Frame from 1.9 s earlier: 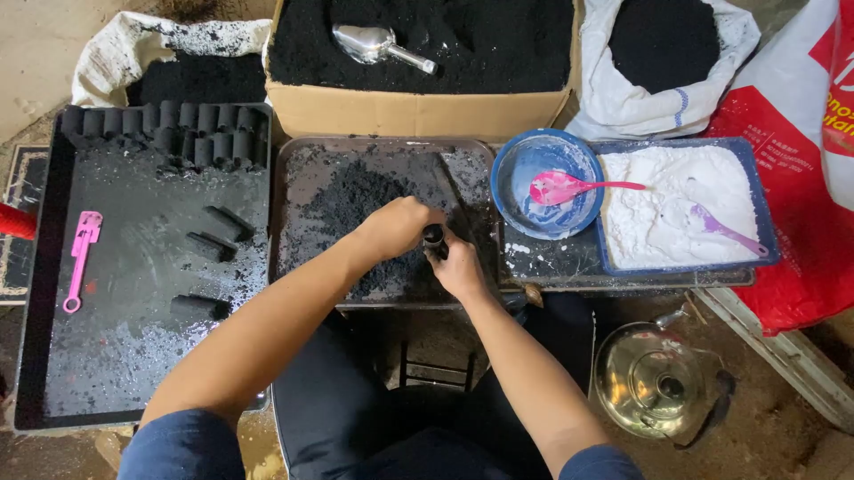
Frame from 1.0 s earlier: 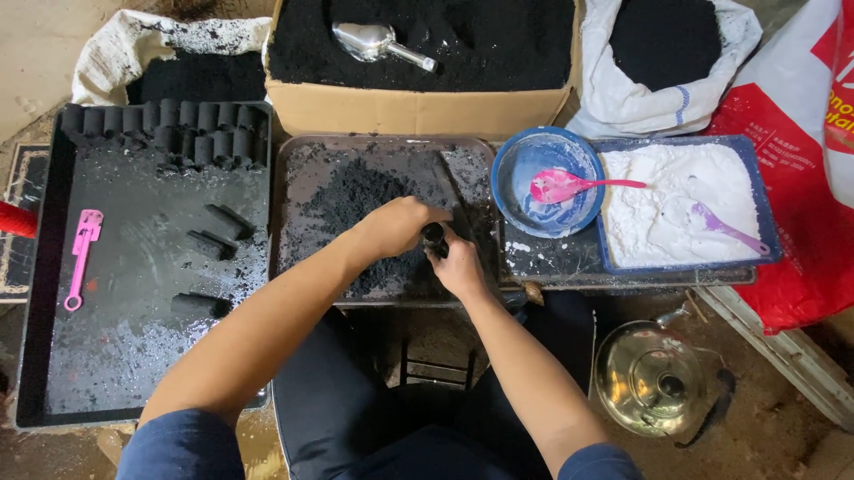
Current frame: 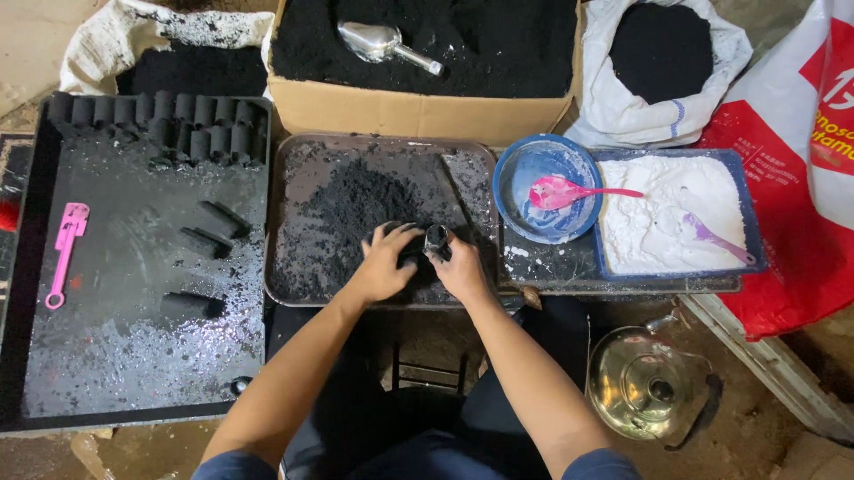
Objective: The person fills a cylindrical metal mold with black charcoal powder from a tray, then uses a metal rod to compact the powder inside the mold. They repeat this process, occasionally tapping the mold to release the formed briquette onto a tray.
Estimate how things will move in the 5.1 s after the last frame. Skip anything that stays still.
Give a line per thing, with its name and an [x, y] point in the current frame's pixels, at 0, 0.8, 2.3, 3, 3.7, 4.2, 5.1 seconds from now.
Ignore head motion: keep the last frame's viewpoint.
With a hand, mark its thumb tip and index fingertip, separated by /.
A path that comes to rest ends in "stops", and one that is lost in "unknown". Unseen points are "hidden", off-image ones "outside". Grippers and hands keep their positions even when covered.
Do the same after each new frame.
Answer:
long metal rod: [467, 225] [467, 225] [467, 225] [467, 225] [467, 225] [468, 235] [463, 253]
left hand: [413, 266]/[423, 233] [428, 256]/[430, 224] stops
right hand: [429, 253]/[437, 233] [435, 219]/[443, 225] [438, 259]/[428, 239] [460, 191]/[465, 187] [466, 234]/[474, 218] [464, 254]/[462, 244] [472, 285]/[448, 248]

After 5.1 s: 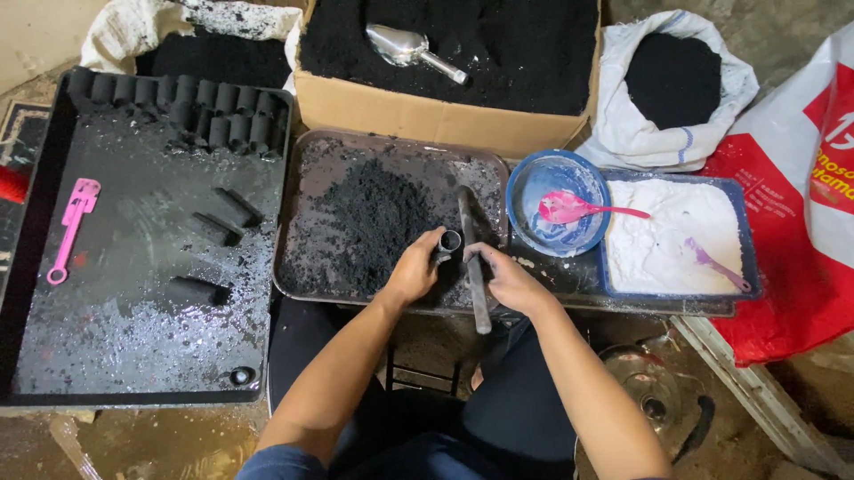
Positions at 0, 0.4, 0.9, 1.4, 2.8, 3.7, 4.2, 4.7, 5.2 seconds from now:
long metal rod: [474, 260] [503, 204] [549, 209] [511, 206] [497, 183] [508, 201] [510, 208] [497, 203] [495, 200]
left hand: [435, 260]/[447, 227] [431, 259]/[444, 227] [435, 260]/[446, 229] [433, 260]/[445, 229] [454, 247]/[453, 234] stops
right hand: [479, 291]/[458, 254] [483, 208]/[489, 214] [563, 166]/[543, 208] [514, 160]/[502, 202] [487, 165]/[480, 203] [493, 169]/[487, 220] [502, 176]/[492, 219] [485, 178]/[479, 215] [480, 179]/[477, 214]

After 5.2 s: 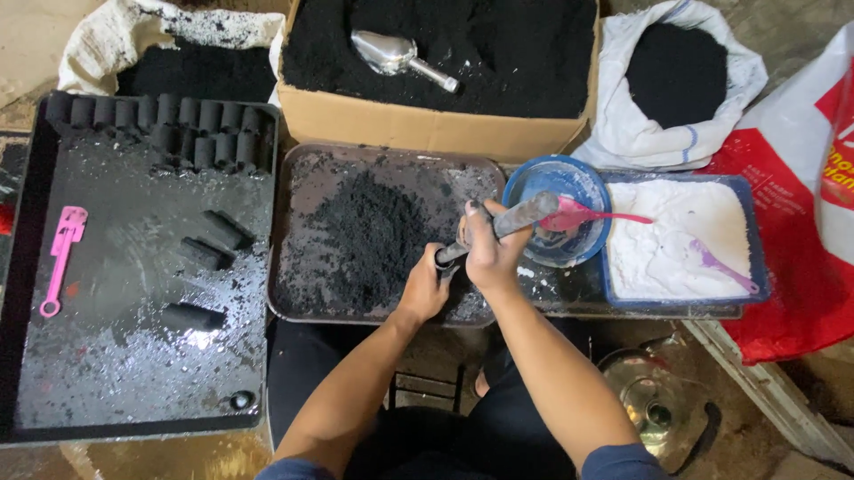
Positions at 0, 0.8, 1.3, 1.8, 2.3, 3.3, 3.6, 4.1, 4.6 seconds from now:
long metal rod: [488, 232] [497, 245] [472, 254] [455, 252] [467, 241] [471, 232] [485, 238] [483, 236] [501, 237]
right hand: [474, 204]/[472, 240] [475, 218]/[479, 261] [446, 234]/[466, 273] [430, 235]/[458, 273] [436, 219]/[455, 260] [448, 206]/[459, 253] [461, 216]/[469, 259] [456, 217]/[463, 255] [476, 209]/[484, 253]

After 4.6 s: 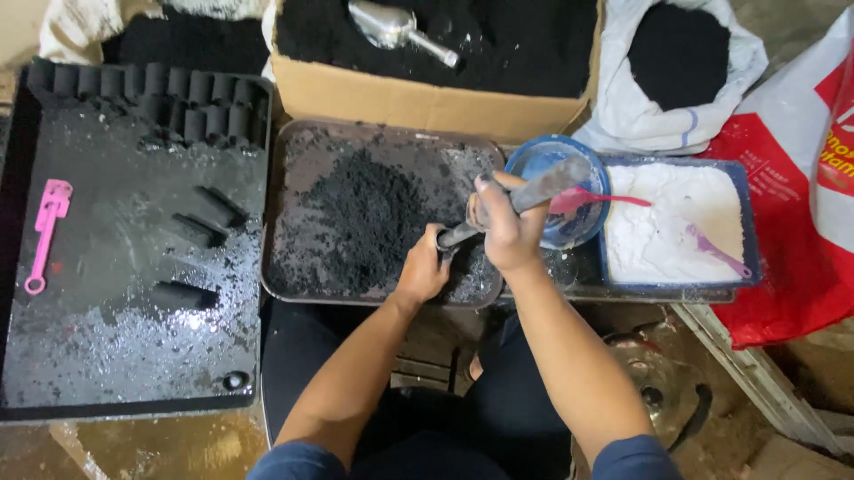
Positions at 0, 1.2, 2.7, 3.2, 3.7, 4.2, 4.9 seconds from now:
long metal rod: [504, 208] [492, 205] [524, 236] [502, 227] [515, 220] [489, 259] [465, 236]
right hand: [479, 178]/[486, 225] [468, 180]/[477, 222] [520, 210]/[526, 222] [481, 201]/[479, 237] [499, 197]/[505, 230] [452, 242]/[476, 278] [433, 218]/[458, 248]

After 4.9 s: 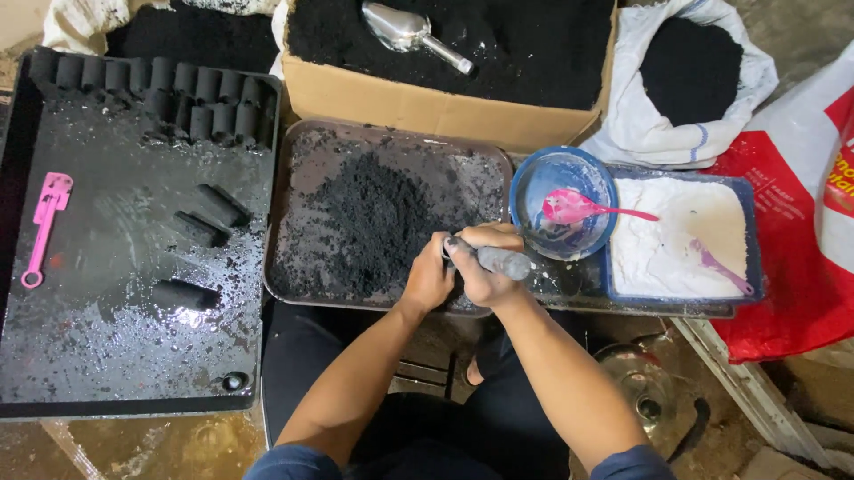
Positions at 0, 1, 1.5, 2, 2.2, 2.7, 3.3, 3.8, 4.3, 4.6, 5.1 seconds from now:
long metal rod: [480, 256] [509, 236] [503, 234] [490, 241] [492, 234] [511, 219] [507, 220] [494, 227] [487, 224] [505, 250] [515, 243]
right hand: [448, 236]/[472, 267] [477, 216]/[497, 257] [466, 210]/[485, 254] [459, 229]/[468, 233] [460, 220]/[472, 229] [486, 203]/[483, 218] [478, 204]/[486, 230] [467, 204]/[483, 240] [454, 211]/[471, 247] [477, 230]/[495, 265] [490, 223]/[496, 229]

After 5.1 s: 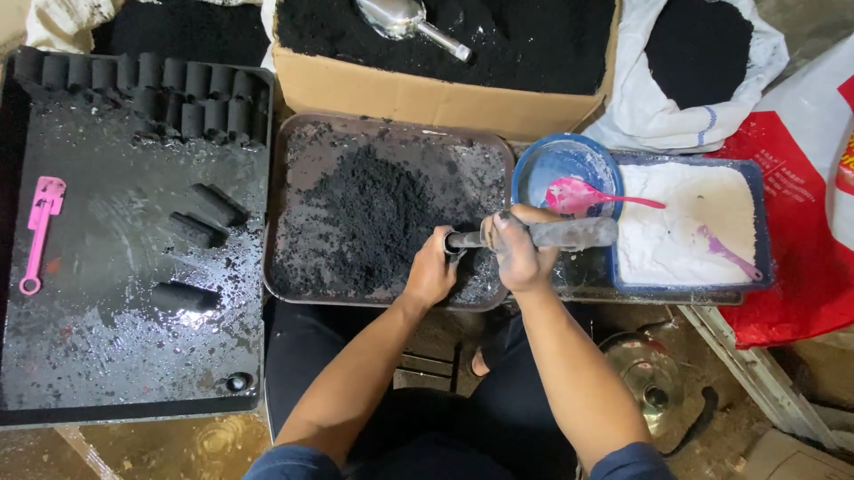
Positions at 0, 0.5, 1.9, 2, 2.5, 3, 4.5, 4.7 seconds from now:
long metal rod: [520, 236] [503, 224] [526, 217] [521, 215] [510, 214] [506, 208] [480, 216] [487, 210]
right hand: [494, 217]/[500, 222] [470, 212]/[478, 228] [501, 193]/[513, 229] [491, 195]/[503, 224] [479, 199]/[493, 226] [470, 192]/[490, 231] [442, 203]/[476, 241] [452, 198]/[477, 237]

